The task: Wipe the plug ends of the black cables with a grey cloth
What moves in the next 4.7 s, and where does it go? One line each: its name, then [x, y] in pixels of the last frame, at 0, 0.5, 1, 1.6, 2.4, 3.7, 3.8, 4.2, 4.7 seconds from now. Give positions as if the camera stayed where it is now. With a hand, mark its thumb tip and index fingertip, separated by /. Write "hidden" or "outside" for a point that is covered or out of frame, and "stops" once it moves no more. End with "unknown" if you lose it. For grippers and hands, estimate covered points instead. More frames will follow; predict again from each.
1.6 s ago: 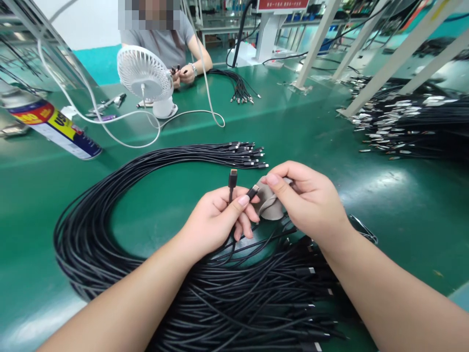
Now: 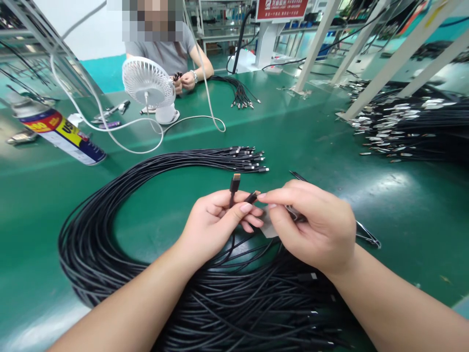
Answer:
grey cloth: [270, 224] [267, 232] [263, 233] [257, 234] [258, 221] [262, 243] [260, 239] [267, 200] [258, 200]
black USB cable: [232, 198] [232, 195] [230, 190] [221, 187] [227, 202] [230, 207] [229, 207] [226, 196] [233, 192]
black USB cable: [251, 199] [248, 196] [242, 189] [230, 188] [247, 209] [250, 210] [249, 209] [244, 197] [239, 193]
left hand: [261, 204]/[259, 206] [257, 199]/[256, 203] [248, 188]/[249, 208] [248, 193]/[233, 194] [270, 215]/[245, 207] [274, 222]/[255, 214] [274, 222]/[254, 214] [259, 202]/[242, 199] [253, 198]/[239, 198]
right hand: [274, 201]/[257, 207] [266, 200]/[275, 211] [260, 198]/[271, 214] [254, 229]/[252, 218] [258, 196]/[261, 189] [253, 207]/[259, 206] [253, 205]/[258, 205] [271, 179]/[266, 179] [266, 189]/[257, 189]

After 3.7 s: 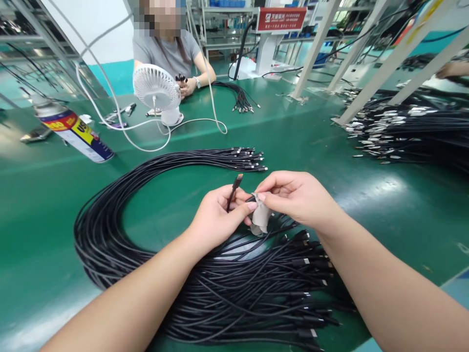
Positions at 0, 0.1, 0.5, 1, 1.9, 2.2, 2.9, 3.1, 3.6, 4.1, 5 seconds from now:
grey cloth: [259, 216] [258, 215] [264, 188] [256, 191] [246, 183] stops
black USB cable: [232, 198] [231, 197] [228, 188] [235, 185] [218, 178] [228, 183] [236, 189] [235, 189] stops
black USB cable: [250, 200] [249, 199] [244, 189] [240, 186] [231, 179] [237, 184] [246, 190] stops
black tweezers: [309, 185] [309, 185] [309, 185] [309, 185] [292, 176] [288, 173] [253, 182] [252, 182] hidden hidden hidden
left hand: [271, 209]/[254, 204] [271, 210]/[253, 204] [258, 193]/[243, 192] [253, 189]/[240, 190] [246, 180]/[227, 187] [249, 187]/[230, 195] [256, 195]/[239, 199] [260, 194]/[242, 197] [261, 194]/[241, 197] [258, 195]/[240, 197] [256, 194]/[240, 197]
right hand: [253, 197]/[258, 197] [252, 196]/[256, 197] [269, 175]/[264, 174] [264, 185]/[256, 185] [294, 177]/[292, 176] [282, 171]/[271, 169] [263, 190]/[251, 187] [263, 190]/[251, 186] [261, 191]/[251, 186] [263, 191]/[250, 184] [265, 192]/[251, 184]

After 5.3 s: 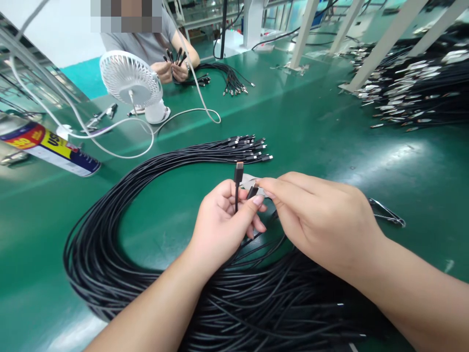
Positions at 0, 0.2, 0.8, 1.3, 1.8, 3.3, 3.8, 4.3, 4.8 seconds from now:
black tweezers: hidden hidden hidden hidden hidden [291, 185] [308, 154] [307, 153] [305, 166]
left hand: [267, 196]/[248, 202] [267, 195]/[249, 201] [266, 194]/[250, 201] [270, 195]/[249, 202] [269, 194]/[250, 202] [270, 199]/[254, 202] [268, 200]/[251, 203] [265, 199]/[247, 201] [258, 186]/[255, 197]
right hand: [278, 190]/[258, 182] [277, 190]/[259, 182] [280, 191]/[261, 183] [279, 190]/[260, 182] [279, 191]/[260, 181] [266, 186]/[257, 190] [287, 159]/[290, 164] [295, 157]/[299, 163] [294, 169]/[303, 173]

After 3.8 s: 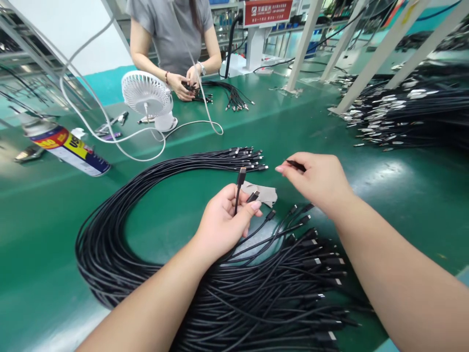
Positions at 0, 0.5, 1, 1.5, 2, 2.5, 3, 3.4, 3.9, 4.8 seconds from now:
grey cloth: [262, 194] [262, 194] [262, 194] [257, 194] [264, 201] [266, 210] [263, 212] [264, 197] [262, 209] [264, 219]
black USB cable: [238, 194] [233, 193] [233, 187] [229, 185] [241, 189] [242, 188] [242, 190] [242, 189] [239, 191] [237, 194]
black USB cable: [253, 198] [248, 196] [245, 190] [242, 191] [253, 199] [252, 201] [254, 203] [254, 200] [253, 201] [255, 206]
black tweezers: [296, 165] [297, 165] [296, 176] hidden hidden hidden [340, 215] [340, 215] [340, 215] hidden
left hand: [260, 201]/[246, 204] [258, 200]/[243, 201] [253, 189]/[250, 199] [250, 185]/[251, 198] [261, 193]/[256, 209] [263, 194]/[257, 211] [264, 195]/[257, 214] [263, 195]/[257, 213] [269, 202]/[251, 209] [269, 210]/[250, 211]
right hand: [279, 169]/[282, 173] [287, 168]/[291, 174] [286, 178]/[294, 182] [257, 192]/[255, 186] [265, 180]/[268, 184] [251, 197]/[261, 202] [259, 190]/[262, 201] [267, 182]/[267, 193] [253, 195]/[248, 200] [254, 203]/[254, 206]

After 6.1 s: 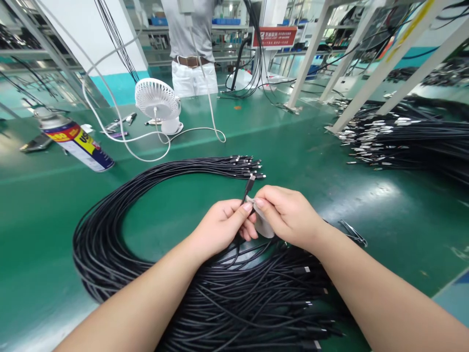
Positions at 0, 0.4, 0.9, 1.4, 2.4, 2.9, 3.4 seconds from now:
grey cloth: [262, 219] [262, 215] [262, 209] [262, 204] [281, 198] [279, 187] [268, 190]
black USB cable: [245, 195] [246, 195] [236, 190] [234, 187] [237, 191] [252, 204] [259, 211]
black USB cable: [251, 208] [254, 208] [245, 199] [243, 196] [259, 208] [259, 208] hidden
left hand: [261, 202]/[256, 222] [261, 204]/[256, 223] [253, 195]/[253, 211] [251, 193]/[251, 203] [249, 199]/[252, 206] [264, 214]/[259, 229] [268, 216]/[268, 232]
right hand: [257, 202]/[259, 214] [262, 197]/[260, 207] [261, 196]/[259, 204] [264, 198]/[255, 198] [286, 169]/[287, 184] [292, 164]/[286, 173] [278, 175]/[271, 182]

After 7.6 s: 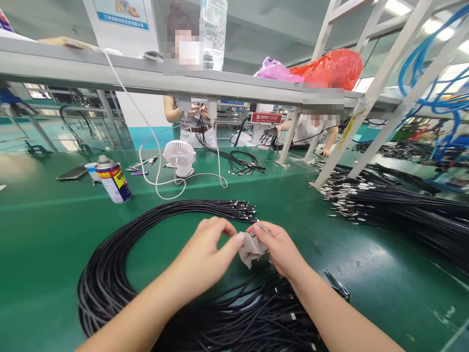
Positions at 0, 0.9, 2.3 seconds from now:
left hand: [236, 244]/[232, 249] [248, 248]/[240, 259] [252, 246]/[241, 258]

